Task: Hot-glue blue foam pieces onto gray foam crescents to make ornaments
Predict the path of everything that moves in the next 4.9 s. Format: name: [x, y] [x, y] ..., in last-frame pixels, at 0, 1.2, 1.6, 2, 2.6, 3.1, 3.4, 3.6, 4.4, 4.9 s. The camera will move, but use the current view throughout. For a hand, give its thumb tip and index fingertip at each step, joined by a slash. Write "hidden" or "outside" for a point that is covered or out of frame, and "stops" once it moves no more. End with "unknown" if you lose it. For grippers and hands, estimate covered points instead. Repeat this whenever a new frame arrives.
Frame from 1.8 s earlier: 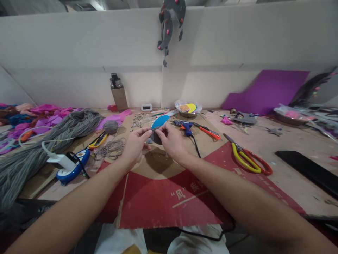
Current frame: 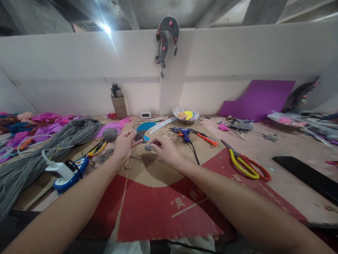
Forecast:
blue hot glue gun: [183, 133] [183, 127] [174, 120] [161, 129] [159, 135] [158, 136] [159, 135] [159, 135] [161, 133] [162, 132]
right hand: [151, 145]/[150, 147] [186, 132]/[186, 136] [176, 127]/[179, 125] [162, 142]/[163, 131] [161, 145]/[159, 133] [160, 145]/[159, 133] [161, 145]/[159, 133] [161, 145]/[160, 133] [163, 145]/[162, 135] [164, 143]/[163, 134]

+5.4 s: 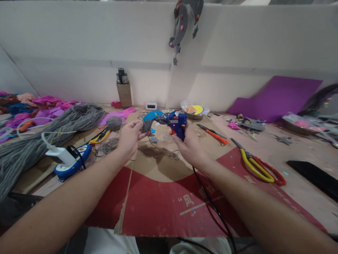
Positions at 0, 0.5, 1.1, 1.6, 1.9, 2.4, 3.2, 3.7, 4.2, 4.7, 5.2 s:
blue foam crescent partly wrapped in gray yarn: [148, 121] [148, 121] [148, 120] [154, 124] [153, 123] [156, 125] [157, 127] [157, 125] [158, 125] [160, 125] [163, 124]
blue hot glue gun: [176, 122] [177, 121] [185, 124] [197, 135] stops
left hand: [144, 122]/[142, 123] [143, 122]/[142, 122] [144, 121]/[143, 122] [150, 126]/[151, 125] [149, 123]/[148, 123] [152, 124]/[152, 124] [153, 126]/[151, 127] [151, 125]/[150, 125] [151, 125]/[153, 123] [153, 126]/[156, 124] [155, 127]/[155, 124]
right hand: [174, 134]/[174, 124] [174, 133]/[175, 122] [184, 132]/[186, 130] [155, 134]/[162, 130] [153, 129]/[158, 125] [161, 127]/[160, 128] [165, 123]/[167, 130] [166, 123]/[169, 129] [166, 123]/[166, 128] [166, 121]/[171, 128] [169, 120]/[173, 126]

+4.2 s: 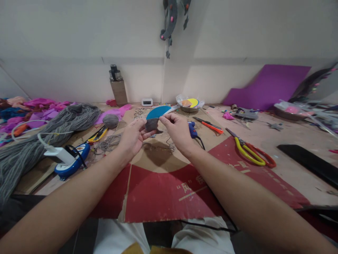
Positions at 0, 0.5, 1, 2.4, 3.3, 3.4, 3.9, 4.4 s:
left hand: [147, 120]/[149, 119] [149, 121]/[151, 119] [151, 121]/[151, 119] [153, 120]/[153, 122] [155, 123]/[154, 125] [155, 124]/[154, 125] [152, 121]/[150, 124] [157, 129]/[155, 132]
right hand: [161, 117]/[161, 122] [161, 115]/[166, 121] [164, 113]/[168, 119] [157, 120]/[161, 125] [155, 129]/[156, 132] [155, 130]/[155, 131] [153, 129]/[151, 131] [162, 118]/[160, 117]

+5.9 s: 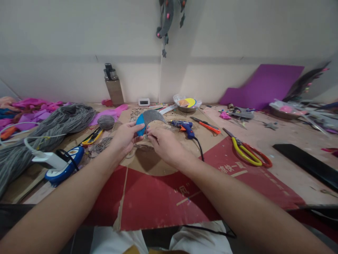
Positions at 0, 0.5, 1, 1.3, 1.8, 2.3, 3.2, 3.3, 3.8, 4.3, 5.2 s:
blue foam crescent partly wrapped in gray yarn: [147, 117] [143, 117] [145, 117] [145, 118] [148, 119] [153, 123] [168, 140] stops
blue hot glue gun: [184, 127] [184, 127] [193, 113] [198, 105] [179, 113] [183, 126] stops
left hand: [145, 125]/[145, 125] [144, 124]/[145, 124] [146, 125]/[145, 126] [147, 125]/[145, 127] [148, 127]/[146, 128] [151, 130]/[149, 131] [156, 129]/[153, 130] [158, 129]/[155, 129] [169, 127]/[165, 131] [168, 131]/[162, 136] [169, 135]/[165, 138]
right hand: [149, 136]/[146, 140] [175, 117]/[176, 123] unknown

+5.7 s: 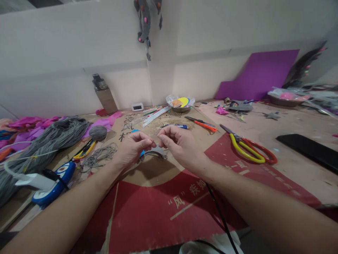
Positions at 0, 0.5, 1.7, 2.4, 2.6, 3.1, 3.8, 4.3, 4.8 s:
left hand: [154, 140]/[150, 144] [156, 143]/[151, 146] [152, 150]/[152, 136] [155, 153]/[155, 141] [150, 142]/[148, 137] [149, 141]/[147, 140] [155, 148]/[153, 138] [156, 145]/[155, 139] [155, 143]/[153, 138]
right hand: [160, 136]/[160, 141] [158, 145]/[157, 147] [155, 144]/[155, 148] [158, 150]/[158, 153] [156, 146]/[158, 150] [148, 171]/[146, 170] [152, 149]/[157, 153] [157, 144]/[156, 147] [160, 137]/[159, 144]

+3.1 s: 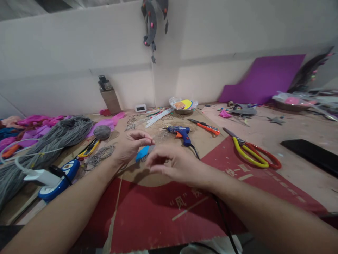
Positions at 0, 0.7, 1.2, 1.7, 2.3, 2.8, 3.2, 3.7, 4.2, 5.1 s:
left hand: [153, 141]/[150, 140] [159, 149]/[157, 138] [159, 146]/[159, 140] [159, 143]/[157, 139] [160, 144]/[155, 145] [159, 144]/[156, 146] [160, 145]/[156, 147] [161, 147]/[156, 148] [161, 148]/[157, 149] [159, 148]/[168, 134]
right hand: [152, 170]/[149, 169] [156, 150]/[160, 153] [160, 145]/[159, 148] [163, 138]/[163, 145] [159, 146]/[158, 146] [160, 146]/[157, 144] [160, 147]/[158, 148] [160, 145]/[158, 147] [162, 146]/[162, 148] [172, 134]/[170, 137]

